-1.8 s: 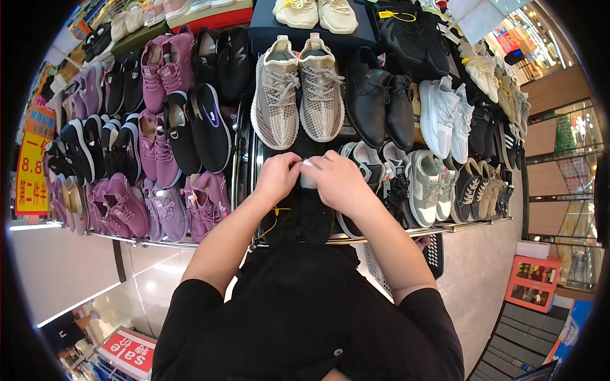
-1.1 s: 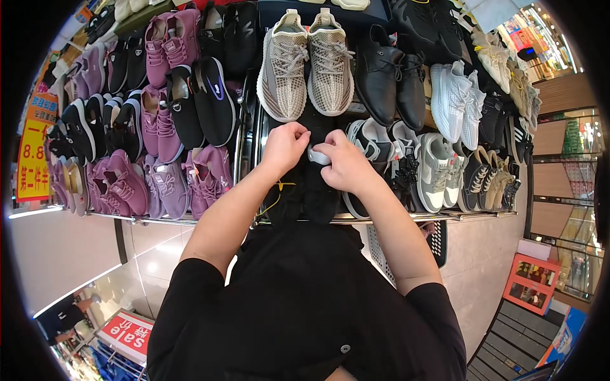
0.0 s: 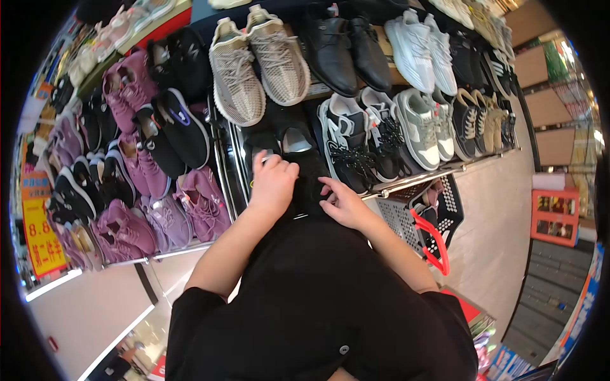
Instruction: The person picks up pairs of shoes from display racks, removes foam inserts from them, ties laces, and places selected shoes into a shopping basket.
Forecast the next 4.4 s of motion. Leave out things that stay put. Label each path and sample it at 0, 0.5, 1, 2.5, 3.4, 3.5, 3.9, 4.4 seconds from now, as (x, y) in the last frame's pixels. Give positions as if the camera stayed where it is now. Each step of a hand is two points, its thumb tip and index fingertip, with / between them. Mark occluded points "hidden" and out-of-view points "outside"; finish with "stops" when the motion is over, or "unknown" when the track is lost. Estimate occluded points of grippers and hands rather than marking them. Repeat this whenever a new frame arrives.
black sneaker with yellow tag: (261, 157) (299, 220) (268, 183) (265, 197) (265, 191) (262, 190) (262, 192) (266, 189)
left hand: (294, 176)/(293, 172) (303, 160)/(316, 157) (275, 204)/(267, 196) (268, 257)/(273, 252) (258, 200)/(265, 199) (256, 199)/(264, 197) (259, 207)/(264, 207) (261, 205)/(266, 206)
right hand: (322, 205)/(321, 180) (316, 207)/(321, 180) (344, 243)/(347, 238) (318, 277)/(310, 277) (290, 229)/(288, 202) (272, 230)/(273, 205) (291, 217)/(293, 219) (292, 202)/(294, 201)

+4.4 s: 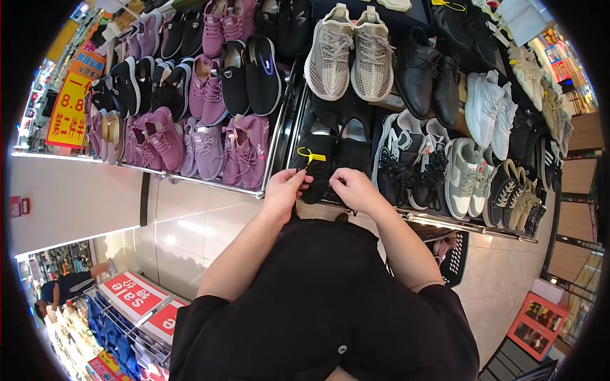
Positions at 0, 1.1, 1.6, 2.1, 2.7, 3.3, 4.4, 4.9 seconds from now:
black sneaker with yellow tag: (317, 157) (316, 144) (319, 145) (316, 155) (319, 149) stops
left hand: (303, 170)/(307, 174) (306, 175)/(304, 171) (305, 171)/(304, 168) (308, 172)/(307, 172) (307, 174)/(310, 171) (321, 173)/(327, 183) (316, 169)/(321, 174) (315, 166)/(319, 172)
right hand: (332, 181)/(333, 182) (310, 163)/(309, 162) (315, 169)/(312, 167) (327, 160)/(330, 154) (312, 176)/(321, 173) (323, 184)/(329, 182) (315, 196)/(320, 201) (312, 198)/(316, 208)

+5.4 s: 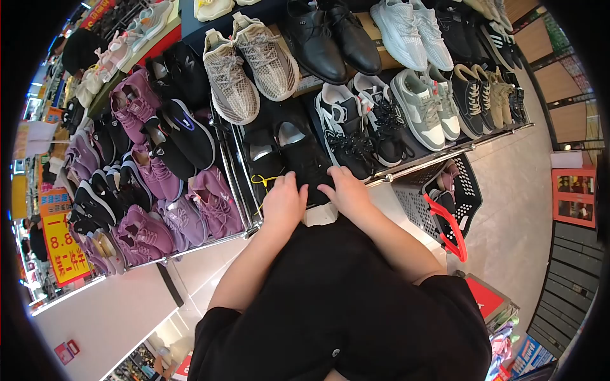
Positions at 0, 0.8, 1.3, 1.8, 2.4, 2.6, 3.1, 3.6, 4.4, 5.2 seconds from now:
left hand: (303, 187)/(294, 180) (312, 179)/(318, 188) (302, 172)/(305, 172) (301, 172)/(301, 176) (318, 176)/(319, 176) (321, 177)/(324, 177) (312, 170)/(314, 172) (313, 175)/(313, 180) (300, 174)/(296, 171) (298, 174)/(294, 171)
right hand: (323, 185)/(333, 176) (320, 189)/(325, 192) (324, 192)/(325, 192) (315, 168)/(320, 170) (333, 170)/(333, 173) (345, 186)/(345, 189) (317, 187)/(316, 166) (325, 175)/(325, 179) (302, 161)/(305, 155) (313, 164)/(312, 162)

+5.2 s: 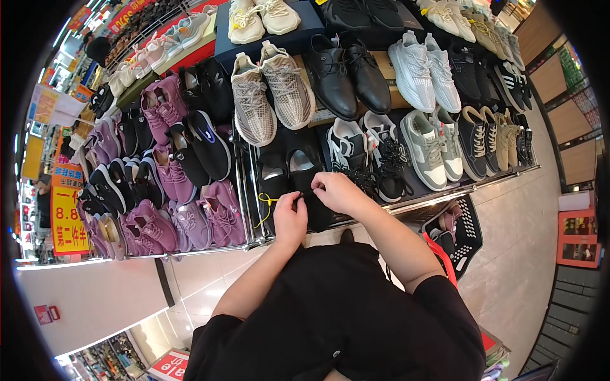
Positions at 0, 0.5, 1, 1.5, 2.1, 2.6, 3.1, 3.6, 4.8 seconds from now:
left hand: (302, 199)/(299, 196) (304, 200)/(303, 192) (306, 200)/(305, 192) (307, 202)/(304, 198) (310, 205)/(312, 204) (312, 204)/(313, 206) (316, 201)/(319, 211) (315, 193)/(322, 199) (312, 195)/(318, 195)
right hand: (316, 191)/(316, 189) (310, 185)/(310, 182) (311, 193)/(309, 186) (316, 190)/(314, 173) (315, 209)/(319, 203) (318, 209)/(322, 207) (321, 212)/(325, 212) (322, 222)/(326, 219) (322, 215)/(327, 215)

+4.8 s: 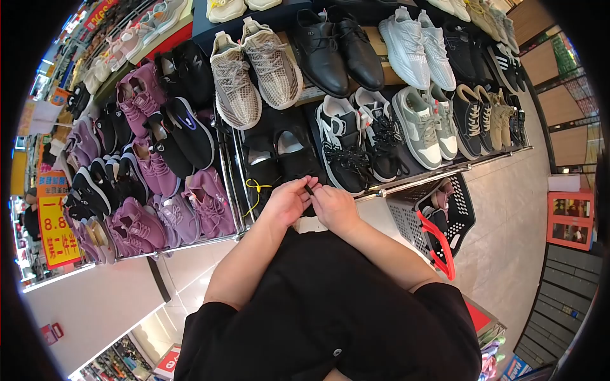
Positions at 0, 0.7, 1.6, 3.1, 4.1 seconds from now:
black sneaker with yellow tag: (262, 175) (262, 175) (262, 175) (490, 284) (476, 190)
black sneaker: (299, 166) (300, 167) (298, 184) (466, 299) (465, 198)
black shopping basket with red handle: (432, 215) (432, 215) (432, 215) (432, 215) (463, 218)
left hand: (303, 178)/(309, 177) (310, 182)/(313, 182) (282, 239)/(283, 232) (335, 209)/(337, 213) (431, 218)/(429, 217)
right hand: (316, 199)/(320, 199) (315, 207)/(321, 209) (290, 165)/(271, 148) (487, 307)/(486, 308) (449, 239)/(445, 238)

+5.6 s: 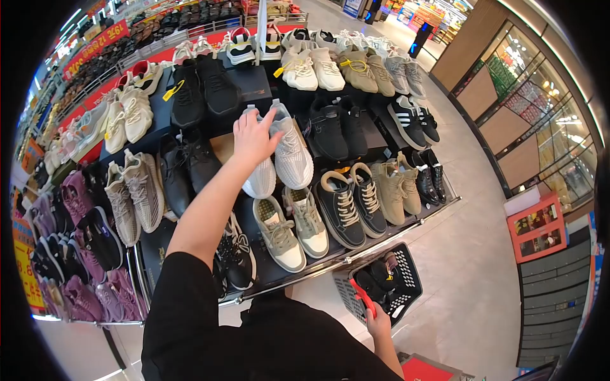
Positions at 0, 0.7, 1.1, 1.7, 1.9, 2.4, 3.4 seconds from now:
black shopping basket with red handle: (379, 284) (416, 264) stops
light gray knit sneaker: (258, 170) (290, 171) (368, 222) (351, 206) (336, 202) (333, 209) (353, 220)
light gray knit sneaker: (291, 150) (337, 197) (409, 256) (380, 243) (370, 238) (376, 230) (388, 233)
white foam shoe insert: hidden hidden hidden hidden hidden (255, 187) (278, 179)
left hand: (279, 134)/(272, 115) (319, 217)/(323, 207) (392, 282)/(402, 278) (345, 235)/(353, 227) (333, 239)/(338, 226) (234, 186)/(229, 165) (350, 228)/(345, 221)
right hand: (368, 310)/(372, 303) (387, 284)/(387, 274) (441, 284)/(428, 223) (419, 255)/(384, 223) (407, 246)/(371, 222) (408, 218)/(366, 204) (405, 213)/(388, 206)

